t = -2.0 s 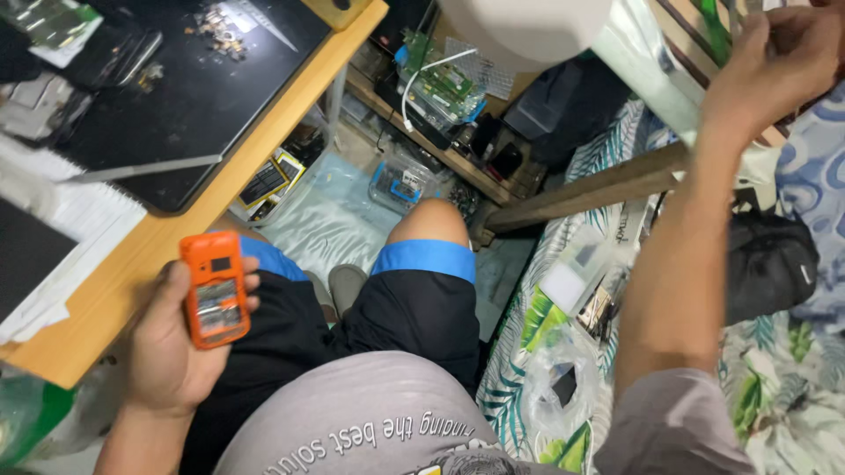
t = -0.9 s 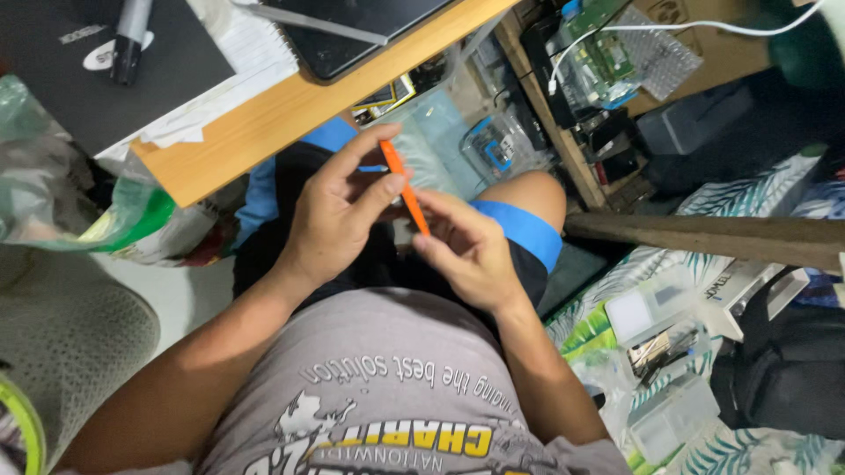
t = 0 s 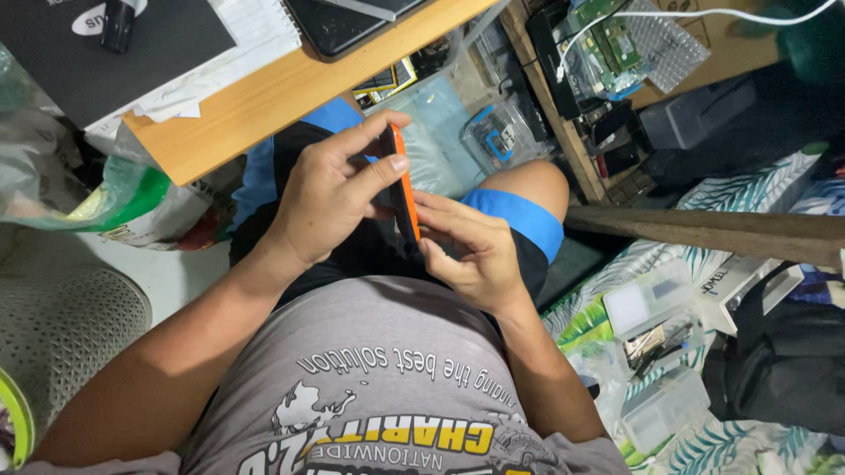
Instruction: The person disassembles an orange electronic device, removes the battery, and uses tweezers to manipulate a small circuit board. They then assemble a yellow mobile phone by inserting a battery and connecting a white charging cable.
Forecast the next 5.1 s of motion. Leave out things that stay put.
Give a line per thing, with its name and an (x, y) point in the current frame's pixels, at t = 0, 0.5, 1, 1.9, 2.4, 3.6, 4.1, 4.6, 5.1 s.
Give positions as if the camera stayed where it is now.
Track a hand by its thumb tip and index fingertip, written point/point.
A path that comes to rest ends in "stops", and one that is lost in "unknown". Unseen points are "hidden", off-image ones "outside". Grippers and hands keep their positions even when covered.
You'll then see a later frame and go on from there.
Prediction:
orange phone housing: (405, 185) (404, 194) (407, 193) (395, 198) (395, 200) (408, 194) (404, 223) (409, 232) (405, 234)
dark phone front cover with keypad: hidden hidden hidden hidden hidden hidden (426, 221) (448, 236) (441, 239)
left hand: (402, 161)/(409, 121) (406, 179)/(409, 133) (405, 177)/(411, 140) (389, 167)/(400, 141) (391, 172)/(401, 138) (406, 180)/(408, 143) (403, 240)/(407, 222) (409, 260)/(415, 233) (410, 255)/(414, 234)
right hand: (426, 244)/(414, 208) (417, 248)/(410, 219) (416, 247)/(411, 228) (411, 246)/(401, 228) (408, 247)/(402, 226) (415, 234)/(415, 222) (431, 226)/(435, 195) (432, 234)/(470, 226) (423, 240)/(461, 222)

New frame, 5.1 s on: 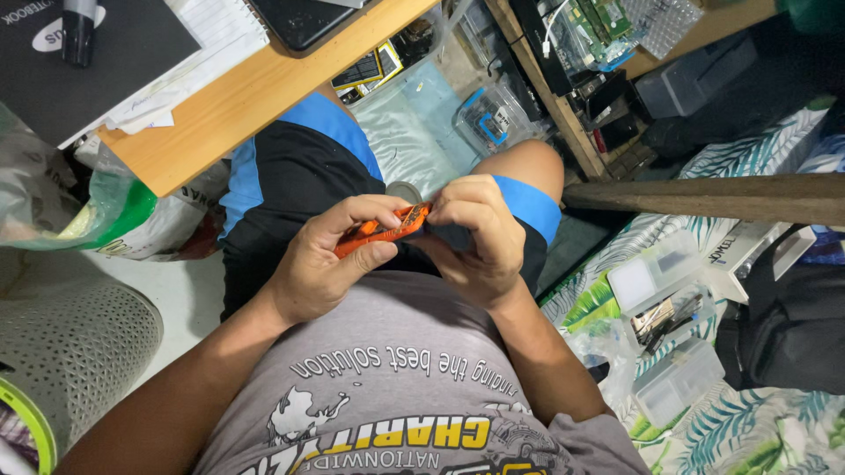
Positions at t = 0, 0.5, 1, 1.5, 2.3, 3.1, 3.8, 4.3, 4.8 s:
orange phone housing: (383, 230) (389, 228) (395, 210) (389, 201) (374, 243) (370, 249) (369, 271) (372, 250) (359, 259)
dark phone front cover with keypad: (420, 232) (414, 233) (406, 226) (372, 239) (382, 255) (383, 261) (384, 270) (384, 251) (369, 261)
left hand: (392, 251)/(394, 229) (394, 248)/(397, 224) (382, 226)/(392, 211) (372, 212)/(382, 200) (369, 254)/(388, 228) (362, 285)/(392, 209) (361, 300)/(396, 229) (372, 249)/(387, 210) (364, 269)/(373, 202)
right hand: (401, 235)/(436, 214) (421, 227)/(436, 218) (404, 230)/(420, 210) (408, 223)/(405, 210) (412, 230)/(411, 218) (403, 239)/(399, 223) (396, 268)/(407, 250) (393, 330)/(376, 314) (393, 353)/(375, 334)

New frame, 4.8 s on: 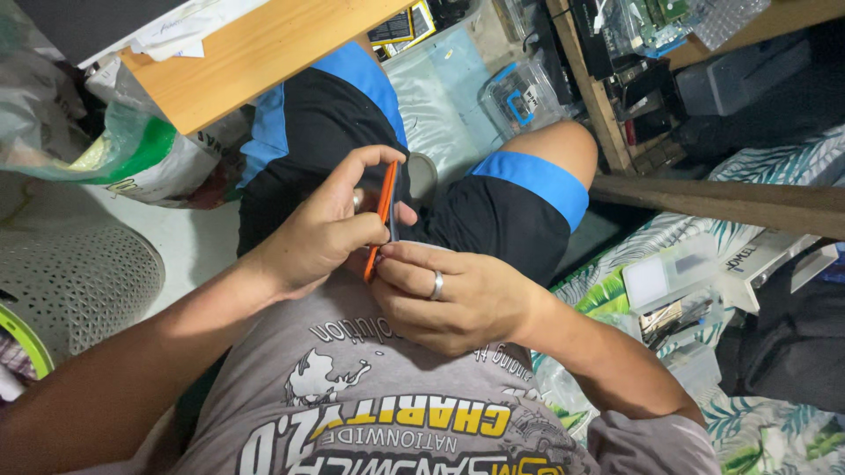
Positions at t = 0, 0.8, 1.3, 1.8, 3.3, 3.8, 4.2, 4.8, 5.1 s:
orange phone housing: (382, 218) (406, 205) (417, 210) (405, 197) (397, 194) (391, 184) (394, 178) (398, 181) (401, 181)
dark phone front cover with keypad: (392, 222) (429, 210) (434, 214) (432, 212) (429, 178) (416, 149) (412, 132) (413, 128) (425, 148)
small phone LCD screen: hidden hidden hidden hidden (403, 174) (396, 211) stops
small phone circuit board: hidden hidden hidden hidden (389, 225) (381, 220) (377, 215) (396, 189) (398, 189)
left hand: (385, 230)/(401, 160) (418, 235)/(417, 155) (419, 243)/(427, 160) (402, 235)/(412, 154) (397, 212)/(419, 185) (370, 160)/(408, 159) (371, 166)/(404, 157) (373, 165)/(411, 155) (374, 165)/(411, 156)
right hand: (407, 321)/(392, 298) (415, 229)/(429, 151) (425, 223)/(428, 159) (451, 213)/(447, 152) (412, 207)/(429, 155) (412, 225)/(422, 216) (407, 243)/(407, 204) (414, 213)/(430, 181) (442, 185)/(450, 155)

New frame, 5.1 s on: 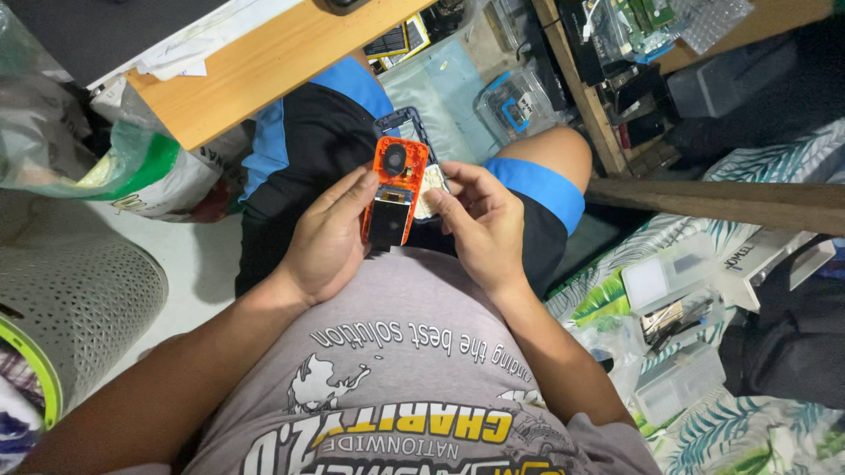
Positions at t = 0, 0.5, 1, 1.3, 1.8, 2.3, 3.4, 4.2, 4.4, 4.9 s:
orange phone housing: (395, 189) (400, 195) (446, 187) (431, 192) (426, 169) (432, 100) (432, 129) stops
dark phone front cover with keypad: (417, 156) (399, 134) (293, 118) outside hidden hidden hidden hidden hidden hidden
small phone LCD screen: (387, 223) (390, 228) (430, 216) (416, 222) (417, 201) (432, 140) (442, 165) (455, 153) (455, 152) (456, 143)
small phone circuit board: (392, 197) (401, 203) (442, 195) (428, 197) (424, 174) (432, 106) (436, 139) (452, 132) stops
left hand: (368, 175)/(404, 164) (383, 184)/(416, 179) (276, 166)/(282, 132) (17, 110)/outside (338, 176)/(345, 165) (417, 124)/(428, 111) (420, 143)/(434, 141) (423, 136)/(429, 130) (426, 144)/(430, 132) (424, 148)/(432, 105)
right hand: (436, 191)/(443, 162) (440, 187)/(431, 177) (468, 181)/(465, 189) (454, 186)/(452, 194) (450, 160)/(444, 162) (462, 115)/(447, 115) (453, 132)/(430, 131) (456, 134)/(455, 125) (453, 137)/(460, 112) (435, 136)/(441, 126)

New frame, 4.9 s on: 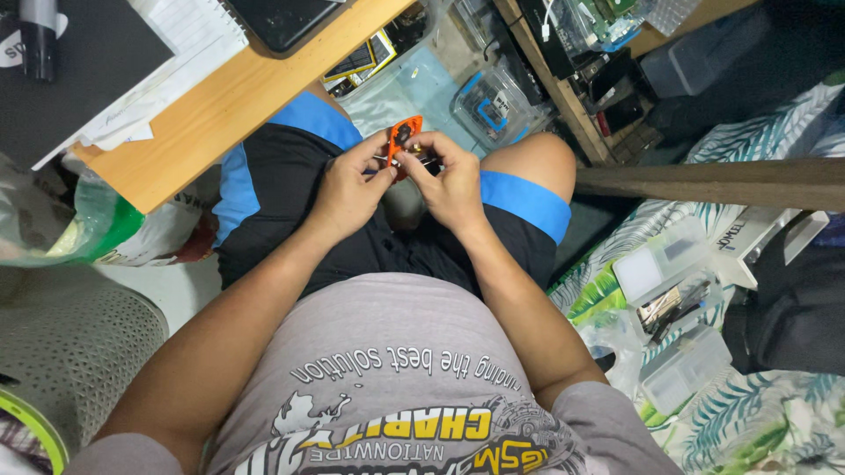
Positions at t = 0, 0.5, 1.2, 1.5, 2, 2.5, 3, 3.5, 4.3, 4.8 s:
orange phone housing: (401, 145) (397, 156) (385, 166) (367, 166) (367, 164) (351, 172) outside hidden hidden hidden
small phone LCD screen: (425, 161) (428, 164) (438, 181) (436, 180) (426, 182) (430, 177) (432, 172) (424, 183) (399, 158) (400, 156)
small phone circuit board: (417, 156) (422, 160) (431, 171) (429, 171) (421, 168) (422, 166) (426, 161) (419, 169) (383, 148) (378, 146)
left hand: (394, 169)/(396, 126) (390, 156)/(396, 141) (377, 159)/(383, 145) (385, 153)/(389, 145) (401, 169)/(398, 155) (379, 160)/(375, 156) outside (11, 159)/(22, 162) (365, 143)/(372, 145) (369, 149)/(371, 149)
right hand: (403, 156)/(408, 146) (410, 153)/(412, 154) (434, 137)/(428, 142) (431, 136)/(426, 143) (420, 141)/(417, 144) (426, 141)/(424, 134) (429, 137)/(427, 130) (423, 149)/(417, 127) (381, 179)/(396, 122) (381, 175)/(395, 135)

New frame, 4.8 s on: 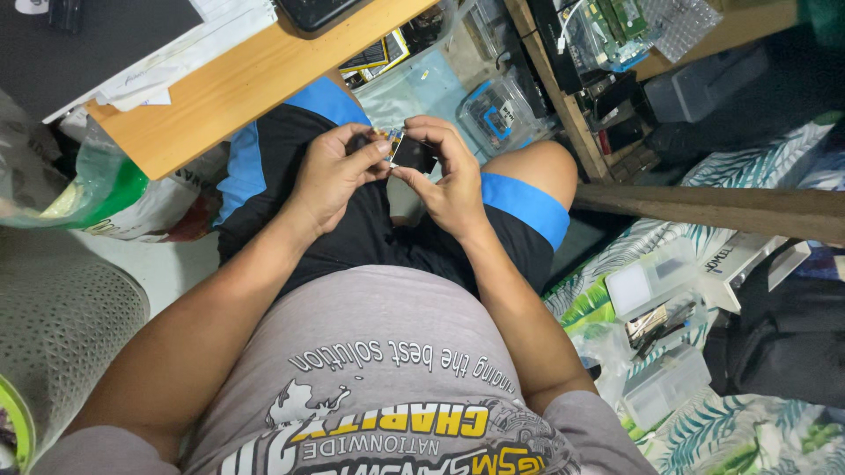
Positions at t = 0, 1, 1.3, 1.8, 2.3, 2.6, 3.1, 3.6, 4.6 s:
small phone LCD screen: (413, 154) (384, 144) (384, 150) (378, 149) (296, 162) hidden hidden hidden hidden
small phone circuit board: (392, 142) (420, 157) (425, 154) (428, 152) (444, 135) (445, 139) (436, 138) (428, 146) (424, 145)
left hand: (383, 145)/(384, 145) (386, 150)/(393, 121) (391, 152)/(392, 136) (384, 146)/(375, 145) (305, 171)/(290, 130) outside/(1, 161) (82, 159)/(72, 160) (400, 144)/(397, 119) (396, 134)/(405, 127)
right hand: (393, 172)/(411, 133) (411, 157)/(412, 134) (412, 154)/(418, 133) (425, 144)/(430, 133) (446, 132)/(449, 120) (447, 132)/(448, 120) (431, 143)/(436, 121) (422, 151)/(427, 132) (428, 147)/(427, 128)

